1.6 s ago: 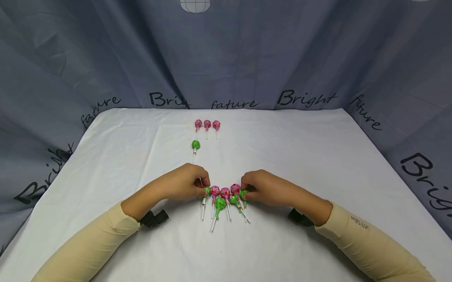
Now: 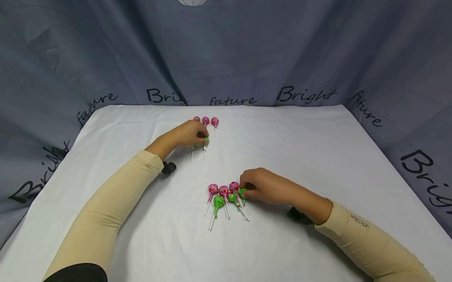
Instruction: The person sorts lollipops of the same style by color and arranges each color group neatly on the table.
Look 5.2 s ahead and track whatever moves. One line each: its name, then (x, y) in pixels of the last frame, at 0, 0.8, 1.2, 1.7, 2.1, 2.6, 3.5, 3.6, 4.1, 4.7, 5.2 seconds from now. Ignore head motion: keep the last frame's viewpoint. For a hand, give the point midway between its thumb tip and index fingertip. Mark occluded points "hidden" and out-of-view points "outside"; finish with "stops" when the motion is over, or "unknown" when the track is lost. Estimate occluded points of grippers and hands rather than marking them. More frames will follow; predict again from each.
green lollipop: (243, 197) (243, 197) (242, 197) (243, 197) (242, 195) (237, 169) (216, 146) stops
left hand: (213, 141) (213, 142) (217, 169) (220, 192) stops
right hand: (249, 197) (249, 197) (248, 196) (248, 197) (248, 194) (241, 167) (221, 141) (220, 141) (220, 140) (223, 138) (233, 165)

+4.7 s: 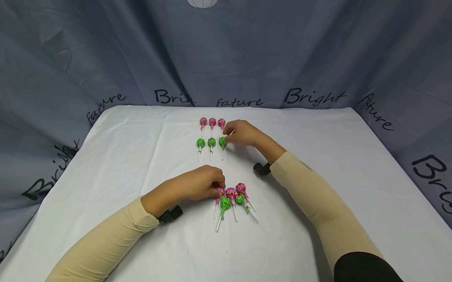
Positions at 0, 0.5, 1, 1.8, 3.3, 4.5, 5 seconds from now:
pink lollipop: (220, 195) (220, 195) (220, 195) (220, 194) (232, 124) (232, 128) (232, 128)
left hand: (227, 195) (227, 194) (227, 193) (227, 191) (240, 120) (240, 121) (232, 154)
right hand: (230, 139) (241, 166) (246, 190) (252, 195) stops

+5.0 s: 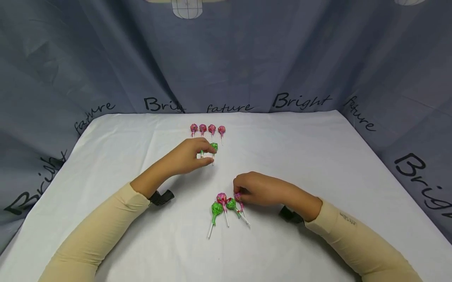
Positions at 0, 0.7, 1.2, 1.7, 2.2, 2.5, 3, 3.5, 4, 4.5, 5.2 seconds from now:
pink lollipop: (239, 200) (238, 200) (237, 200) (241, 183) (237, 150) (233, 136) (230, 132) stops
left hand: (221, 159) (222, 210) stops
right hand: (243, 199) (243, 198) (243, 198) (246, 180) (244, 146) (239, 133) (236, 128) stops

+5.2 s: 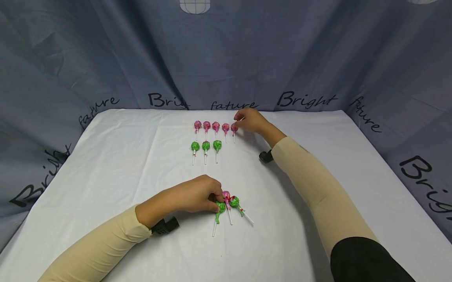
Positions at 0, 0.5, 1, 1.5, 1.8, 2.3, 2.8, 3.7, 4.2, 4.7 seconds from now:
green lollipop: (220, 211) (220, 211) (220, 211) (220, 211) (220, 210) (221, 211) (217, 204) (217, 199) (223, 155) (229, 143)
left hand: (225, 210) (225, 210) (224, 210) (224, 210) (224, 210) (224, 210) (222, 203) (222, 194) (228, 152) (235, 140)
right hand: (240, 124) (237, 145) (241, 191) (240, 202) (241, 203) stops

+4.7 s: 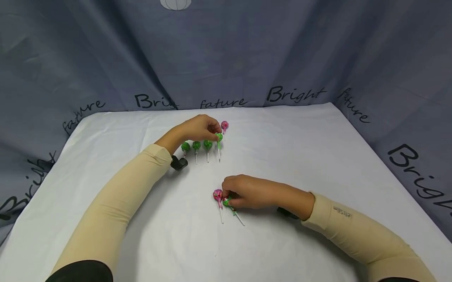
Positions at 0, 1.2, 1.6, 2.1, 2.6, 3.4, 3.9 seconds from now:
left hand: (225, 138) (224, 142) (225, 144) (225, 143) (223, 141) (221, 169) (223, 193)

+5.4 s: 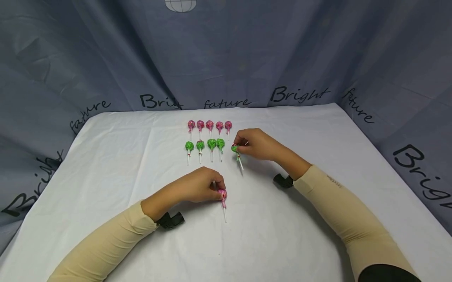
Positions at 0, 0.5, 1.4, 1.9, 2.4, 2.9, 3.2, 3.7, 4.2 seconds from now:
green lollipop: (237, 152) (232, 146) stops
pink lollipop: (223, 197) (223, 197) (223, 198) (223, 198) (223, 194) (229, 160) (235, 142) (239, 126) (239, 126)
left hand: (228, 197) (228, 197) (227, 197) (227, 197) (228, 193) (234, 157) (239, 139) (245, 123) (246, 123)
right hand: (241, 150) (238, 142) (235, 141) (235, 141) (245, 143) (260, 153) (265, 161) (268, 171) (269, 173)

